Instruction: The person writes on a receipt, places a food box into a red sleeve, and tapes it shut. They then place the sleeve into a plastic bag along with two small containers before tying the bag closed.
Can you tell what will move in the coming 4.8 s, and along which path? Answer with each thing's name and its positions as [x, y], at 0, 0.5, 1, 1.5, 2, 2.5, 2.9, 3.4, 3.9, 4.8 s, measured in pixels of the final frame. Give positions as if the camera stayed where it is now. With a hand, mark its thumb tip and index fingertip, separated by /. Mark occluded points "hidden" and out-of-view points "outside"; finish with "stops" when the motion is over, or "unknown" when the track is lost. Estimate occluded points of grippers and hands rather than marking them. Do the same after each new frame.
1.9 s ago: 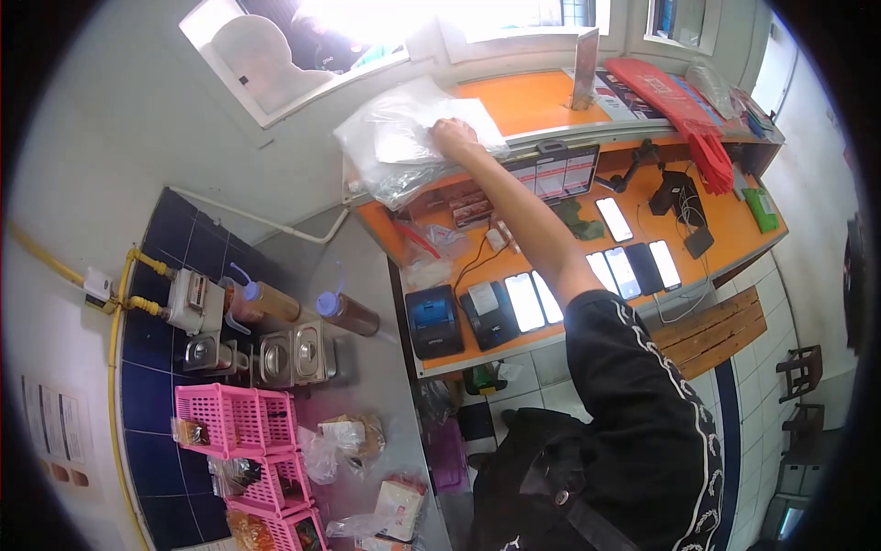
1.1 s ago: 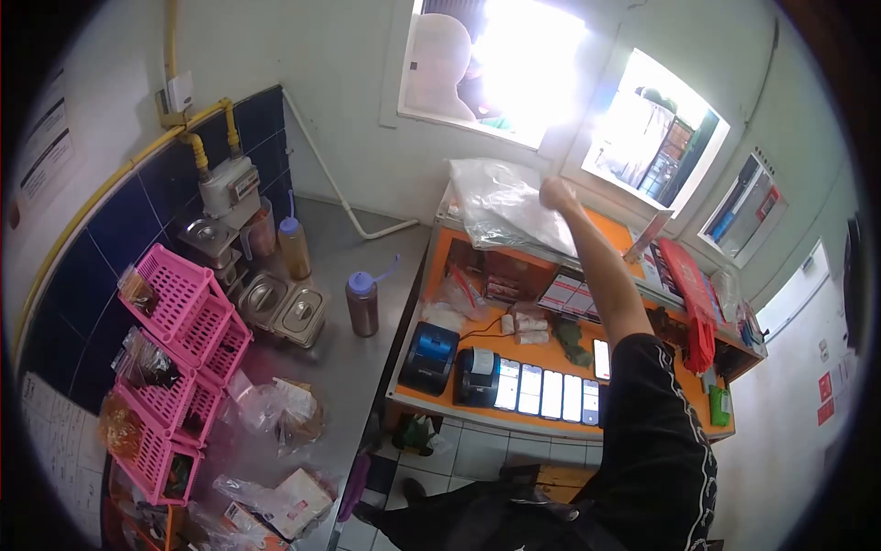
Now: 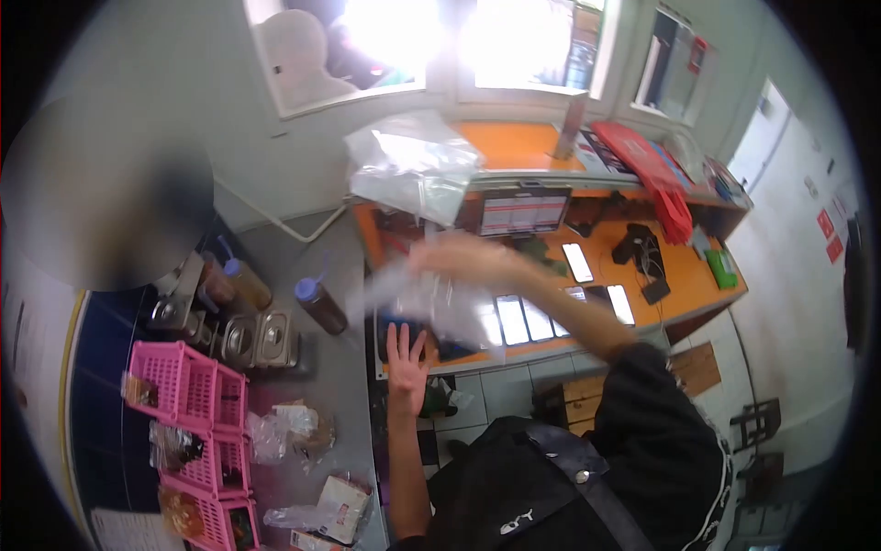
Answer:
clear plastic bag: [420, 300] [455, 414] [404, 461] [404, 453] [428, 414] [428, 414] [410, 439] outside outside outside
left hand: [422, 379]/[404, 332] [406, 432]/[414, 425] [382, 467]/[389, 458] [381, 463]/[388, 454] [422, 429]/[412, 399] [413, 448]/[403, 424] [412, 479]/[391, 458] outside outside outside
right hand: [420, 273]/[408, 272] [528, 249]/[524, 252] [521, 227]/[520, 231] [523, 228]/[520, 232] [460, 438]/[447, 440] [473, 395]/[446, 405] [435, 425]/[423, 433] outside outside outside

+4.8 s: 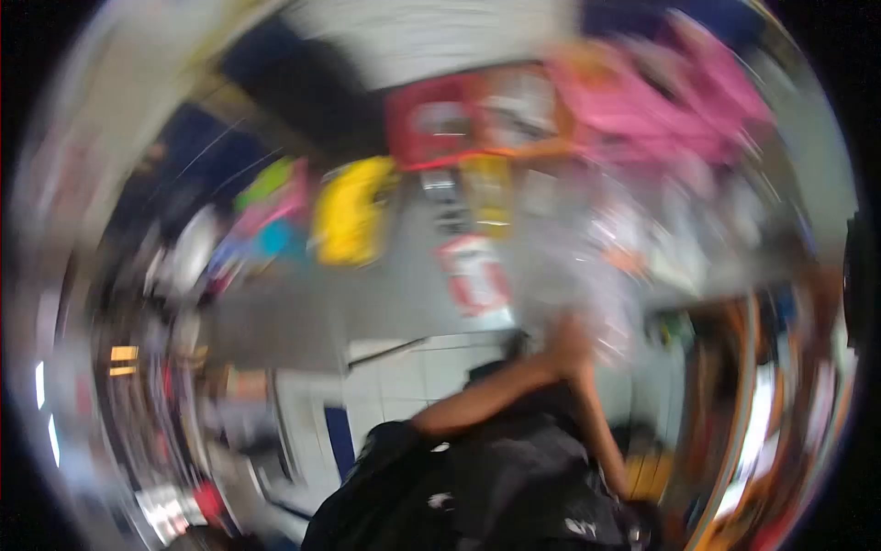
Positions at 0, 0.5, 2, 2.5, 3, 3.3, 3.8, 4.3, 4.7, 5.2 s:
clear plastic bag: [592, 289] [539, 348] [679, 407] [703, 382] [621, 384] [511, 374] [503, 381] [495, 389] [520, 393] [508, 387]
left hand: [594, 346]/[596, 333] [509, 380]/[498, 360] [655, 423]/[658, 402] [655, 352]/[656, 344] [596, 365]/[604, 358] [481, 374]/[473, 365] [458, 420]/[448, 419] [486, 389]/[482, 376] [513, 402]/[510, 389] [502, 406]/[498, 395]
right hand: [561, 320]/[574, 311] [566, 286]/[574, 278] [697, 411]/[688, 412] [723, 412]/[729, 411] [752, 370]/[749, 367] [779, 343]/[784, 352] [809, 346]/[810, 345] [779, 344]/[780, 349] [793, 350]/[794, 351] [793, 349]/[793, 348]

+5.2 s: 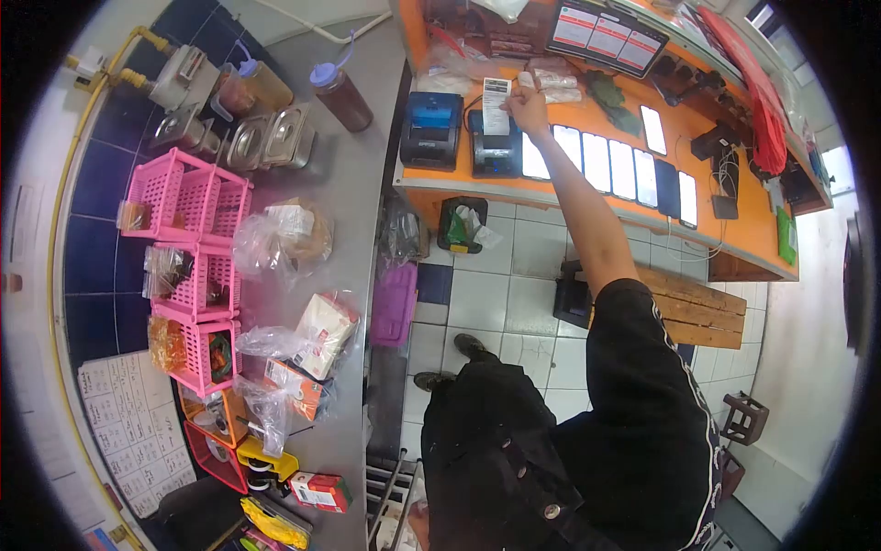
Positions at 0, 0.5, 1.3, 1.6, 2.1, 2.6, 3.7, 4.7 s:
clear plastic bag: [416, 493] [390, 467] [411, 410] [397, 443] [410, 464] hidden [479, 523] [428, 521]
left hand: [427, 506]/[420, 500] [366, 457]/[358, 452] [385, 452]/[373, 445] [398, 478]/[385, 482] [423, 494]/[418, 502] [421, 481]/[416, 489] [495, 526]/[484, 532] outside
right hand: [506, 99]/[506, 97] [408, 291]/[407, 281] [463, 402]/[444, 405] [495, 139]/[508, 129] [494, 129]/[507, 117] [500, 121]/[499, 123] [430, 374]/[420, 365] [433, 514]/[431, 512]

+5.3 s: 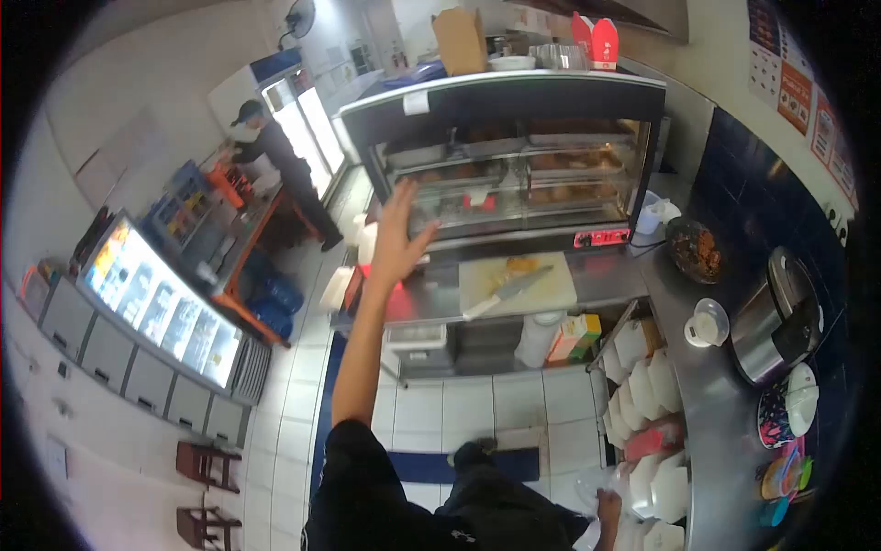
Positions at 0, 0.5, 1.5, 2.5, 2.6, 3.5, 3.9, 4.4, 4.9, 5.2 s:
clear plastic bag: [600, 488] [558, 500] [484, 513] outside outside hidden hidden hidden hidden hidden
left hand: [435, 223]/[414, 186] [439, 135]/[417, 102] [439, 110]/[414, 88] outside outside unknown
right hand: [600, 496]/[596, 502] [564, 484]/[557, 492] [487, 509]/[481, 516] outside outside unknown

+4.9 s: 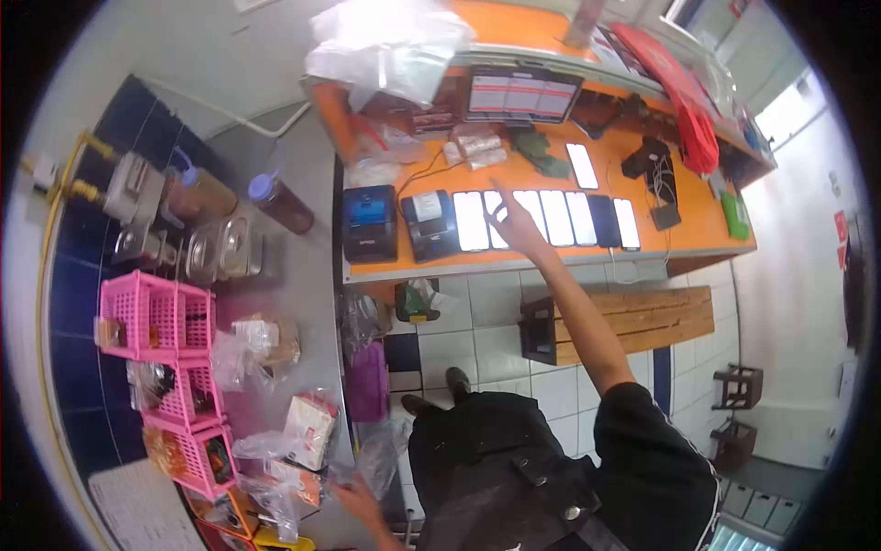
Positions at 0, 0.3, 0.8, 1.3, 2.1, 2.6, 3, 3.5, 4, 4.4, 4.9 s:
clear plastic bag: [377, 457] [394, 491] [406, 514] [400, 473] [364, 513] outside outside outside outside stops
left hand: [356, 477]/[334, 478] [399, 509]/[377, 502] [411, 519]/[398, 518] [380, 471]/[377, 467] outside/[325, 545] outside outside outside outside outside outside
right hand: [487, 221]/[491, 187] [497, 164]/[504, 126] [479, 146]/[491, 111] [402, 436]/[402, 435] [404, 523]/[367, 497] outside outside outside outside outside outside

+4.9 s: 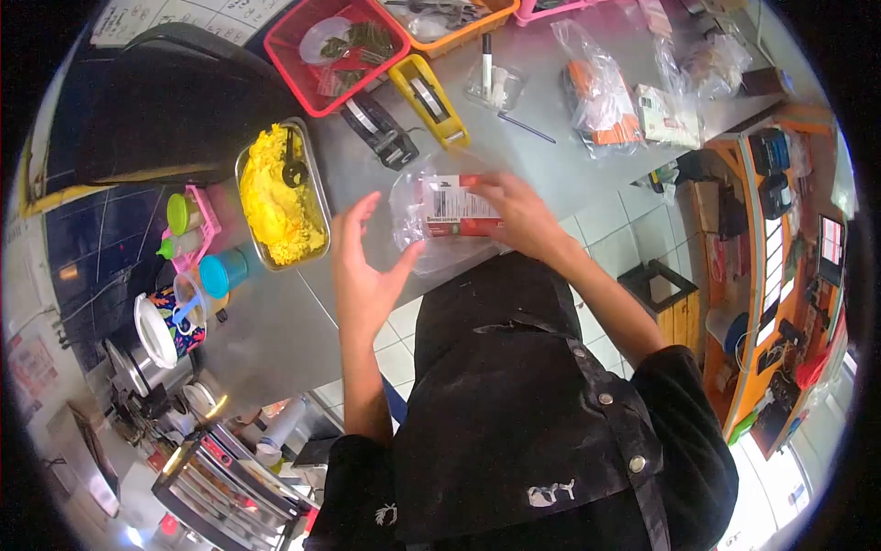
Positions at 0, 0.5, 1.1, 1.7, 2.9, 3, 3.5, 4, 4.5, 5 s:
clear plastic bag: [434, 216] [441, 217] [477, 235] [461, 229] [477, 207] [470, 210] [438, 238] [440, 230] [443, 221] [435, 193]
red food box with label: [461, 205] [474, 205] [475, 221] [450, 227] [443, 195] [442, 196] [414, 223] [425, 233] [420, 222] [409, 189]
left hand: [406, 235]/[388, 201] [473, 242]/[476, 172] [437, 294]/[428, 248] [413, 293]/[408, 291] [406, 238]/[409, 226] [405, 240]/[409, 229] [361, 262]/[372, 253] [366, 235]/[378, 227] [367, 263]/[373, 258] [353, 243]/[359, 235]
right hand: [486, 229]/[477, 177] [527, 207]/[531, 196] [553, 183]/[558, 167] [514, 229]/[502, 218] [442, 225]/[436, 186] [433, 223]/[426, 191] [499, 272]/[495, 190] [520, 189]/[502, 138] [555, 217]/[543, 183] [556, 225]/[542, 176]

